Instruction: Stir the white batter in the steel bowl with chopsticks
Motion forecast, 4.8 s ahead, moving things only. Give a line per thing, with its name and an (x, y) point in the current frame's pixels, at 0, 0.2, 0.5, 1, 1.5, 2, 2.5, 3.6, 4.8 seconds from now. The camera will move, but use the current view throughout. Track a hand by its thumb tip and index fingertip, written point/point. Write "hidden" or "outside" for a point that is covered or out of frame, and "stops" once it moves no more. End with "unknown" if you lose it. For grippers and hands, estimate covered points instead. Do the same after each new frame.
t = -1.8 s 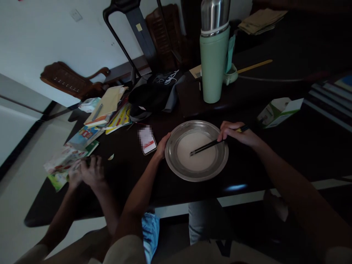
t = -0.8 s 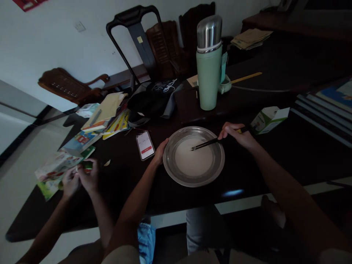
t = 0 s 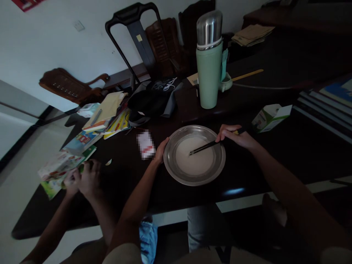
pair of black chopsticks: (217, 142) (225, 142) (217, 138) (221, 137) (222, 138) (225, 140) (225, 141) (216, 146) (225, 143)
left hand: (101, 165)/(114, 163) (90, 166)/(108, 170) (83, 174)/(92, 174) unknown
right hand: (222, 131)/(224, 141) (229, 125)/(231, 138) (224, 129)/(224, 139) (227, 126)/(227, 137) (229, 126)/(228, 137) (230, 125)/(230, 138) (230, 126)/(231, 139) (222, 135)/(225, 144) (230, 126)/(231, 140)

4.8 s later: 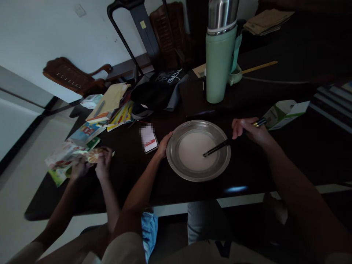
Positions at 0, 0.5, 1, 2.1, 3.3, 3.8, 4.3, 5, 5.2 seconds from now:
pair of black chopsticks: (232, 139) (230, 143) (227, 144) (219, 139) (230, 142) (226, 144) (224, 144) (230, 135) (225, 144)
left hand: (172, 131)/(176, 133) (141, 134)/(155, 139) (173, 131)/(176, 130) (173, 130)/(177, 134) (171, 131)/(176, 133) (172, 131)/(176, 132) (172, 131)/(176, 132) (95, 144)/(113, 153) (87, 150)/(102, 156)
right hand: (239, 121)/(238, 136) (236, 125)/(236, 139) (234, 129)/(234, 142) (227, 131)/(228, 139) (236, 124)/(236, 138) (233, 128)/(233, 140) (231, 129)/(232, 140) (237, 121)/(237, 135) (231, 129)/(233, 140)

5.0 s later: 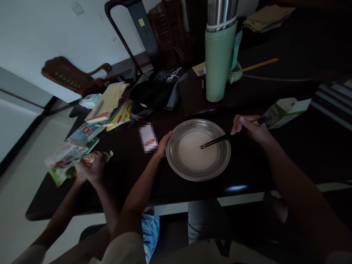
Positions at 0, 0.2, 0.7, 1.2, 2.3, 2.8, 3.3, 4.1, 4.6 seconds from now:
pair of black chopsticks: (230, 134) (225, 143) (221, 142) (220, 140) (232, 137) (232, 139) (229, 141) (231, 138) (226, 142)
left hand: (93, 144)/(111, 153) (85, 150)/(101, 156) (93, 143)/(109, 150) (171, 130)/(176, 131) stops
right hand: (237, 120)/(237, 134) (231, 128)/(233, 140) (229, 131)/(230, 140) (228, 130)/(229, 139) (238, 121)/(237, 135) (238, 122)/(237, 136) (235, 124)/(235, 138) (238, 121)/(236, 136) (234, 127)/(233, 139)

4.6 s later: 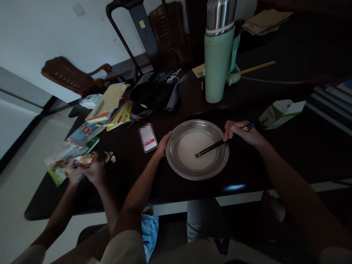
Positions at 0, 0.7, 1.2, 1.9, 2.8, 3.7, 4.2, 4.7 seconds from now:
pair of black chopsticks: (224, 142) (229, 134) (233, 135) (219, 137) (222, 136) (225, 135) (227, 137) (228, 138)
right hand: (231, 127)/(231, 139) (236, 119)/(234, 132) (239, 120)/(237, 133) (228, 128)/(228, 138) (229, 127)/(229, 136) (232, 125)/(232, 136) stops

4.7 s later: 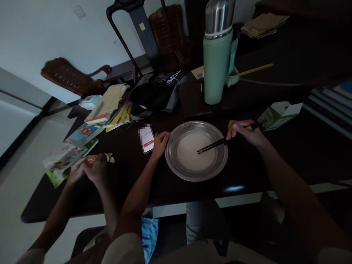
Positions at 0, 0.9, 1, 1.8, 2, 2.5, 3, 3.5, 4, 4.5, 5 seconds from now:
pair of black chopsticks: (227, 139) (228, 141) (221, 144) (227, 141) (218, 142) (221, 138) (224, 136) (227, 137) (227, 139) (225, 142) (221, 143)
right hand: (231, 127)/(232, 138) (232, 126)/(233, 139) (228, 131)/(229, 142) (231, 127)/(232, 139) (225, 131)/(226, 140) (228, 128)/(229, 138) (231, 125)/(231, 136) (233, 124)/(232, 136) (233, 124)/(232, 137) (231, 128)/(231, 139) (228, 131)/(229, 141)

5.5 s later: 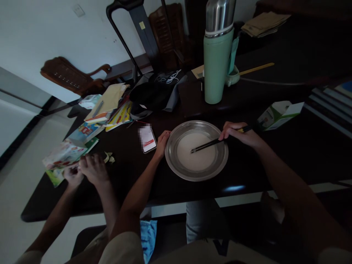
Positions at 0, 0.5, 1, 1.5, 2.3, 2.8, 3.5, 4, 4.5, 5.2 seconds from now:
pair of black chopsticks: (219, 140) (222, 135) (228, 135) (229, 140) (230, 141) (224, 144) (230, 136) (230, 142) (223, 144) (230, 136)
right hand: (228, 129)/(228, 138) (230, 126)/(229, 136) (234, 123)/(233, 135) (234, 124)/(234, 138) (234, 124)/(235, 138) (230, 130)/(231, 141) (235, 123)/(234, 136) (235, 125)/(235, 139) (229, 129)/(231, 140) (235, 122)/(234, 135)

